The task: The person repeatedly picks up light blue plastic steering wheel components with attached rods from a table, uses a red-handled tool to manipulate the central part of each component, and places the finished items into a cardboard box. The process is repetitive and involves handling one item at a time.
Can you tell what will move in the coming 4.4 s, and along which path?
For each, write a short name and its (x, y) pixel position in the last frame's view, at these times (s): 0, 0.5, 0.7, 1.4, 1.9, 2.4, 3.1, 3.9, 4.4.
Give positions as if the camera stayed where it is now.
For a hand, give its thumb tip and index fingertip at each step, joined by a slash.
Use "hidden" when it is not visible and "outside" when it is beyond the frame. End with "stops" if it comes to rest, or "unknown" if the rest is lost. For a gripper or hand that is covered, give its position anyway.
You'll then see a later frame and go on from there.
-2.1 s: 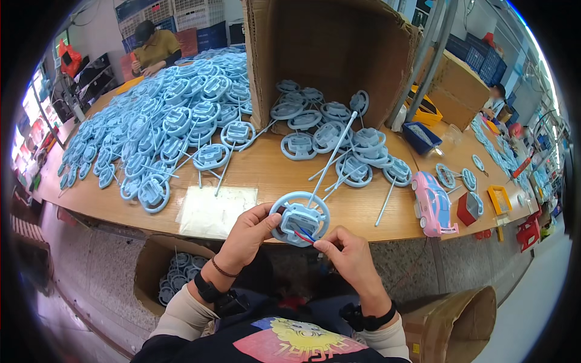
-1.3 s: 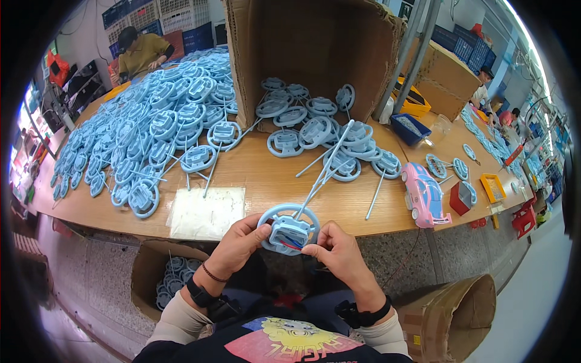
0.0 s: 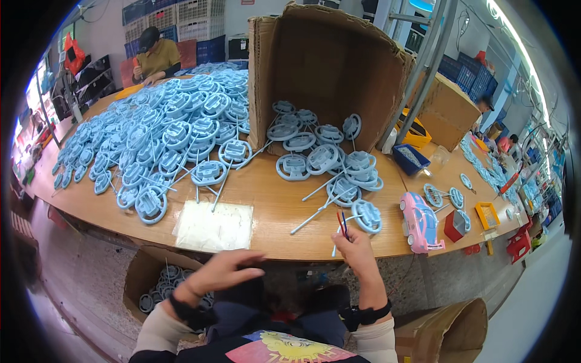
red and blue probe tool: (343, 226) (331, 255) (311, 269) (292, 263) (295, 262) (286, 266) (297, 267) (322, 233) (322, 242)
light blue steering wheel with rod: (366, 216) (310, 234) (305, 245) (272, 238) (287, 248) (284, 251) hidden hidden hidden
light blue steering wheel with rod: (322, 158) (322, 158) (322, 158) (322, 158) (322, 158) (322, 158) (322, 158) (308, 221) (301, 239)
left hand: (259, 274)/(263, 255) (315, 260)/(309, 223) (311, 265)/(314, 241) (262, 236)/(269, 230) (271, 241)/(279, 237) (262, 243)/(282, 244) (214, 224)/(214, 206) (301, 245)/(312, 210) (281, 231)/(287, 222)
right hand: (334, 234)/(335, 240) (312, 271)/(312, 275) (294, 284)/(294, 284) (305, 267)/(315, 266) (305, 265)/(318, 260) (299, 271)/(311, 266) (308, 271)/(314, 269) (329, 240)/(323, 233) (324, 249)/(319, 249)

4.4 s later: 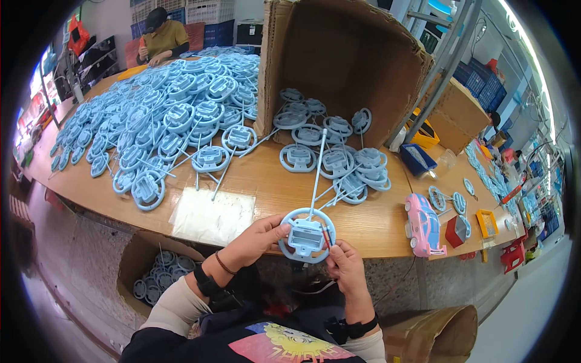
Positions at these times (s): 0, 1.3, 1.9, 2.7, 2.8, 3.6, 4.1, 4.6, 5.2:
red and blue probe tool: (328, 240) (300, 264) (294, 268) (332, 267) (332, 266) (335, 261) (305, 257) (304, 258) (298, 272)
light blue steering wheel with rod: (307, 235) (298, 252) (171, 274) hidden hidden hidden hidden hidden hidden
light blue steering wheel with rod: (370, 159) (370, 159) (370, 159) (370, 166) (362, 171) (323, 258) (313, 240) (301, 246) (296, 259)
left hand: (287, 225)/(292, 216) (283, 241)/(297, 241) (160, 261)/(166, 250) (362, 185)/(381, 166) (348, 183)/(370, 171) (301, 266)/(307, 262) (286, 237)/(296, 231) (281, 240)/(289, 232) (281, 246)/(296, 245)
right hand: (330, 247)/(324, 247) (315, 268)/(319, 245) (306, 276)/(304, 260) (340, 275)/(337, 264) (338, 274)/(335, 264) (342, 266)/(332, 262) (315, 263)/(316, 250) (316, 265)/(337, 231) (310, 276)/(314, 261)

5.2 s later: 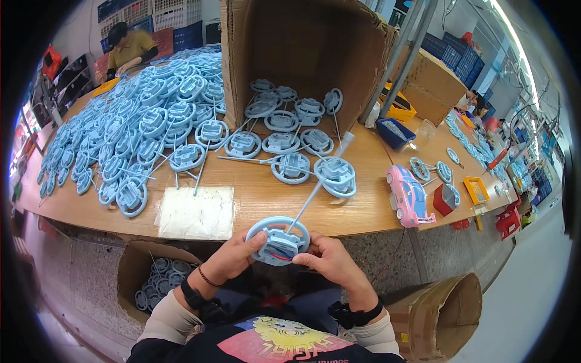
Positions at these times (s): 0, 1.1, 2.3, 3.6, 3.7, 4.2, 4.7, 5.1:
red and blue probe tool: (283, 256) (264, 254) (336, 237) (291, 232) (295, 232) (290, 234) (295, 231) (302, 213)
light blue steering wheel with rod: (278, 241) (260, 240) hidden hidden hidden hidden hidden hidden
light blue steering wheel with rod: (334, 172) (334, 172) (325, 177) (289, 217) (291, 218) (285, 221) (177, 244) hidden
light blue steering wheel with rod: (340, 185) (340, 185) (329, 192) hidden hidden (300, 201) (296, 206) (294, 208)
left hand: (261, 231)/(278, 228) (239, 232)/(257, 232) (307, 181)/(299, 167) (268, 208)/(277, 205) (270, 212)/(279, 208) (268, 210)/(288, 214) (164, 236)/(174, 226) (193, 253)/(200, 241)
right hand: (295, 258)/(299, 243) (279, 258)/(280, 231) (343, 243)/(339, 231) (303, 238)/(319, 200) (306, 238)/(322, 200) (301, 241)/(313, 206) (303, 236)/(304, 215) (305, 215)/(312, 202)

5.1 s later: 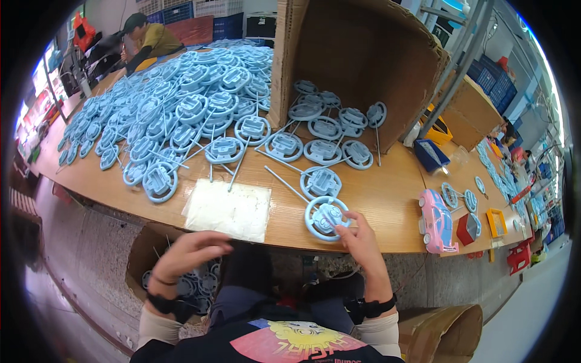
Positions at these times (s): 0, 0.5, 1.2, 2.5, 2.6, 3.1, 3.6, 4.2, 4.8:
red and blue probe tool: (334, 224) (308, 234) (290, 252) (275, 266) (303, 241) (294, 233) (294, 268) (290, 268) (271, 271)
light blue steering wheel with rod: (327, 218) (299, 218) (282, 236) (233, 251) (188, 258) hidden hidden hidden hidden
light blue steering wheel with rod: (320, 183) (320, 183) (320, 183) (320, 183) (320, 183) (310, 206) (280, 248) (285, 254) (265, 256)
left hand: (220, 251)/(228, 239) (282, 215)/(293, 220) (263, 231)/(271, 225) (217, 243)/(231, 240) (173, 250)/(184, 242) (246, 256)/(257, 258) (266, 255)/(275, 251) (266, 247)/(276, 241) (250, 246)/(267, 247)
right hand: (337, 227)/(345, 214) (313, 237)/(311, 228) (302, 257)/(318, 218) (291, 268)/(296, 234) (310, 249)/(318, 223) (300, 237)/(307, 221) (306, 273)/(315, 242) (301, 272)/(311, 234) (286, 275)/(288, 241)

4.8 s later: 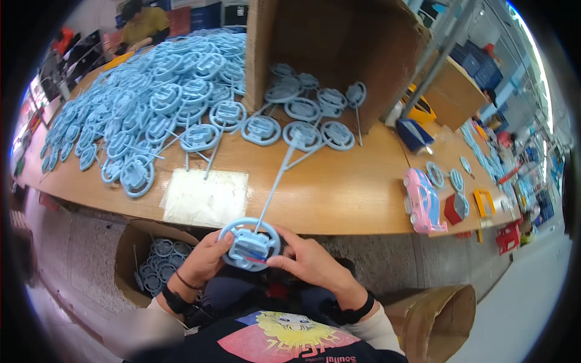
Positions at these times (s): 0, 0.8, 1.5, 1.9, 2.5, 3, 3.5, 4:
red and blue probe tool: (257, 260) (334, 205) (336, 201) (326, 200) (328, 202) (322, 193) (263, 249) (272, 231)
light blue steering wheel with rod: (261, 130) (266, 132) (267, 144) (281, 195) (303, 207) (281, 195) (270, 162) (263, 213)
left hand: (234, 234)/(252, 234) (269, 146)/(269, 119) (293, 154)/(286, 140) (310, 212)/(304, 170) (299, 183)/(295, 155) (282, 166)/(290, 180) (256, 151)/(270, 147) (248, 202)/(257, 198)
right hand: (272, 264)/(274, 228) (338, 209)/(332, 206) (338, 205)/(331, 199) (330, 207)/(326, 217) (331, 212)/(326, 216) (323, 205)/(320, 197) (275, 256)/(279, 245) (284, 239)/(297, 237)

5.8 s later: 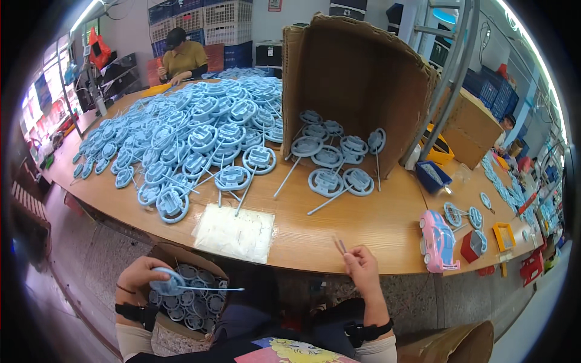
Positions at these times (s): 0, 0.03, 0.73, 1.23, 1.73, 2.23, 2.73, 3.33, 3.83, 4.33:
red and blue probe tool: (341, 247) (346, 245) (351, 257) (347, 264) (352, 255) (354, 247) (362, 242) (366, 241) (356, 247) (358, 240)
light blue steering wheel with rod: (325, 181) (325, 181) (325, 181) (325, 181) (325, 181) (325, 181) (317, 225) (305, 228) (298, 218) (325, 239)
light blue steering wheel with rod: (358, 181) (358, 181) (358, 181) (358, 181) (364, 226) (370, 230) stops
light blue steering wheel with rod: (354, 145) (354, 145) (354, 145) (349, 152) (367, 195) (380, 202) stops
light blue steering wheel with rod: (327, 156) (327, 156) (327, 156) (321, 164) (325, 195) (328, 194) (319, 195) stops
light blue steering wheel with rod: (307, 146) (307, 146) (307, 146) (303, 158) (300, 170) stops
light blue steering wheel with rod: (352, 156) (352, 156) (352, 156) (345, 163) (348, 193) (359, 194) stops
light blue steering wheel with rod: (315, 132) (315, 132) (316, 132) (320, 146) (336, 178) stops
left hand: (168, 278)/(171, 271) (167, 278)/(170, 270) (334, 136)/(320, 130) (343, 145)/(325, 128) (352, 174)/(338, 155) (338, 219)/(342, 196) (319, 242)/(322, 212) (310, 237)/(306, 210) (296, 220)/(292, 205) (299, 220)/(298, 204)
right hand: (346, 255)/(348, 256) (348, 253)/(350, 254) (353, 261)/(353, 261) (352, 268)/(352, 266) (355, 260)/(355, 260) (357, 254)/(357, 257) (365, 250)/(364, 254) (368, 250)/(365, 256) (357, 256)/(354, 259) (344, 249)/(339, 247)

